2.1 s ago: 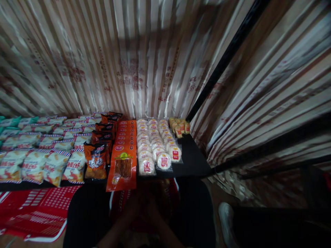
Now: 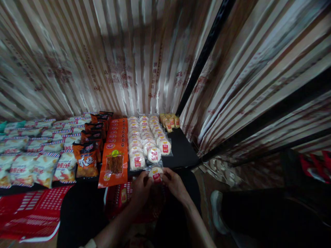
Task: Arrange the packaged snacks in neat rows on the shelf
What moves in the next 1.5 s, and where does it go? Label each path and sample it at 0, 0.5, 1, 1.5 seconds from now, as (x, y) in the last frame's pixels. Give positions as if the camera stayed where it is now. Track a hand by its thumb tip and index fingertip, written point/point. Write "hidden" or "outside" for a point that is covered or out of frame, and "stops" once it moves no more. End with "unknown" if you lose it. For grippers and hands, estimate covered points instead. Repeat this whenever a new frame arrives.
round white cake in clear wrapper with red label: (156, 175) (169, 161) (166, 156) (170, 156)
left hand: (150, 178)/(151, 175) (153, 176)/(157, 173) (154, 178)/(157, 169) (154, 176)/(157, 168)
right hand: (161, 174)/(159, 173) (175, 161)/(174, 160) (172, 155)/(171, 154) (176, 155)/(175, 154)

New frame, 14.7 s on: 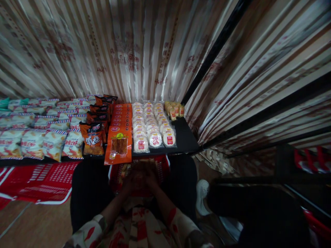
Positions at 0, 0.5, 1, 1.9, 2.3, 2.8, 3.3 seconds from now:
round white cake in clear wrapper with red label: (139, 176) (137, 175) (141, 173) (152, 171) (156, 161) (159, 148) (159, 144)
right hand: (142, 173)/(142, 170) (141, 170)/(141, 171) (145, 168)/(144, 168) (155, 167)/(153, 164) (162, 158)/(160, 156) (166, 147)/(166, 141) (164, 147)/(167, 138)

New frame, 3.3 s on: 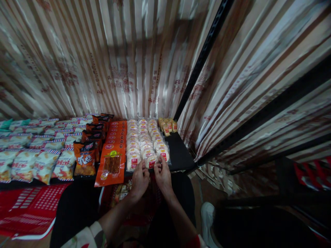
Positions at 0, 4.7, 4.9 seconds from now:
right hand: (156, 165)/(159, 155) (139, 201)/(141, 196) (141, 200)/(140, 195)

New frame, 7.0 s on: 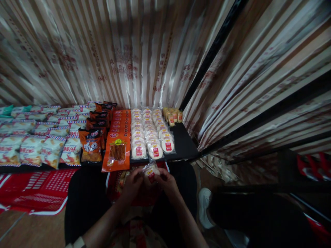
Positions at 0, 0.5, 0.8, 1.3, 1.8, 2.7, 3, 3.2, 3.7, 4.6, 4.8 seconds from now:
round white cake in clear wrapper with red label: (151, 174) (157, 166) (168, 156) (172, 148) (169, 149) (168, 149) (168, 149) (168, 149) (168, 149) (164, 150) (164, 150)
left hand: (141, 178)/(144, 171) (149, 173)/(149, 163) (157, 167)/(160, 158) (165, 162)/(172, 157) (167, 160)/(173, 153) (163, 161)/(169, 153) (163, 161)/(169, 153) (163, 159)/(169, 153) (164, 157)/(168, 149) (144, 147)/(144, 138) (144, 145)/(143, 135)
right hand: (155, 175)/(154, 172) (162, 167)/(162, 163) (173, 158)/(172, 155) (179, 152)/(176, 150) (177, 150)/(174, 147) (172, 128)/(169, 126) (172, 125)/(168, 124) (170, 125)/(167, 123) (172, 123)/(169, 122) (164, 139)/(165, 133) (164, 138)/(166, 131)

